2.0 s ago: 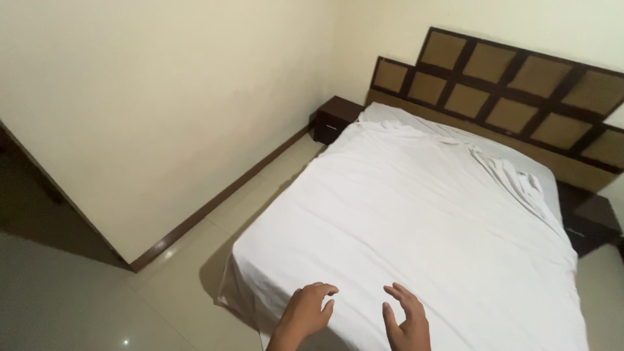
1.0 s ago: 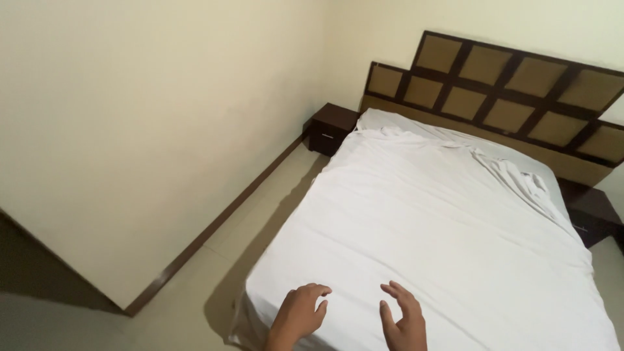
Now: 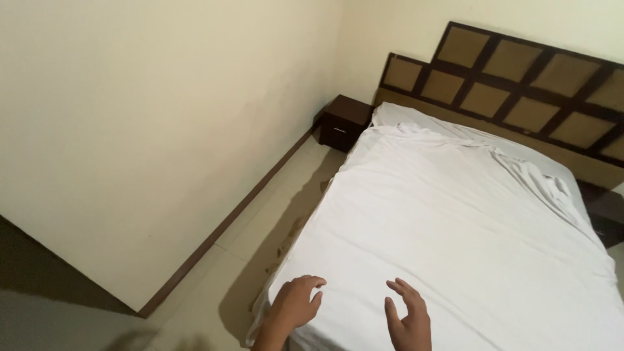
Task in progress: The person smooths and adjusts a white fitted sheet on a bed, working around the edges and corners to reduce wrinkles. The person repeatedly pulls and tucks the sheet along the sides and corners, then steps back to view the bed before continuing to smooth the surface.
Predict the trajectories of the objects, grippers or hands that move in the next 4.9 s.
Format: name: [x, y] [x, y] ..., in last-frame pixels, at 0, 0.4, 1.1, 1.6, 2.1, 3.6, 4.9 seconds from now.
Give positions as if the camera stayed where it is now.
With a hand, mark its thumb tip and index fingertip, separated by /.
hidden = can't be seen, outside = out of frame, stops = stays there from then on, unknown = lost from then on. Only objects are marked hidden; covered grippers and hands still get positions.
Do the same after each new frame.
left hand: [321, 293]/[324, 283] [313, 287]/[316, 278] [307, 256]/[312, 249] [307, 257]/[312, 250] [313, 254]/[321, 250] [330, 246]/[340, 249] [332, 238]/[341, 243]
right hand: [388, 298]/[389, 284] [379, 294]/[380, 280] [382, 297]/[389, 281] [382, 300]/[391, 286] [371, 311]/[384, 300] [352, 326]/[372, 326] [345, 319]/[362, 319]

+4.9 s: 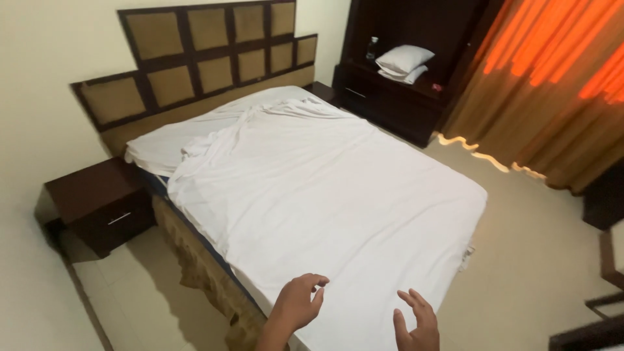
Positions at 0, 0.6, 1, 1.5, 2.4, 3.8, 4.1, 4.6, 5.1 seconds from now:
left hand: [322, 289]/[326, 282] [317, 282]/[321, 273] [298, 290]/[303, 281] [285, 317]/[291, 311] [251, 298]/[258, 293] [230, 221]/[236, 216] [222, 219]/[228, 215] [217, 197]/[223, 194] [216, 192]/[222, 189]
right hand: [397, 310]/[400, 293] [388, 297]/[391, 277] [371, 306]/[379, 285] [364, 345]/[377, 318] [317, 311]/[324, 294] [288, 242]/[298, 229] [287, 238]/[296, 226] [280, 229]/[291, 219] [277, 223]/[289, 215]

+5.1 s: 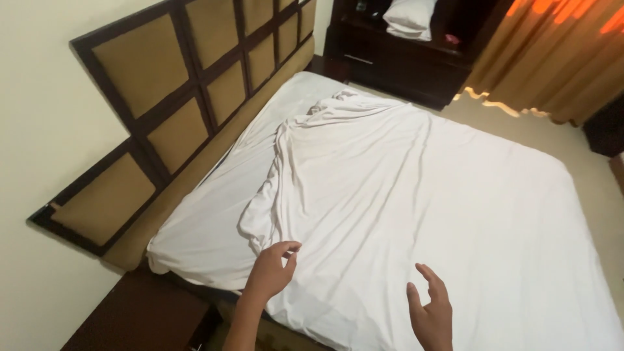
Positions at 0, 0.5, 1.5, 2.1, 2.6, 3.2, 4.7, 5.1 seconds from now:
white top bed sheet: [429, 214] [429, 214] [429, 214] [395, 177] [397, 176] [399, 180] [384, 179] [383, 180]
left hand: [295, 255]/[298, 244] [307, 254]/[308, 244] [307, 226]/[298, 214] [326, 207]/[318, 193] [314, 200]/[306, 189] [280, 198]/[278, 189] [286, 210]/[279, 197] [286, 215]/[279, 202]
right hand: [410, 284]/[419, 265] [401, 264]/[406, 249] [337, 235]/[339, 226] [329, 210]/[334, 200] [332, 212]/[335, 200] [314, 213]/[313, 204] [301, 225]/[309, 215] [303, 228]/[310, 218]

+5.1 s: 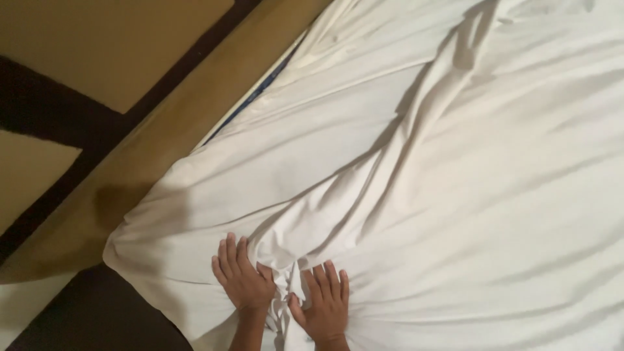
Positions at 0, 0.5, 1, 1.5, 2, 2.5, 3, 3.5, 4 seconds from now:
white top bed sheet: [483, 190] [556, 283] outside outside outside hidden outside outside outside
left hand: [258, 264]/[242, 239] [244, 282]/[224, 267] [248, 328]/[214, 311] outside outside outside outside outside outside
right hand: [295, 293]/[308, 271] [302, 317]/[308, 295] outside outside outside outside outside outside outside

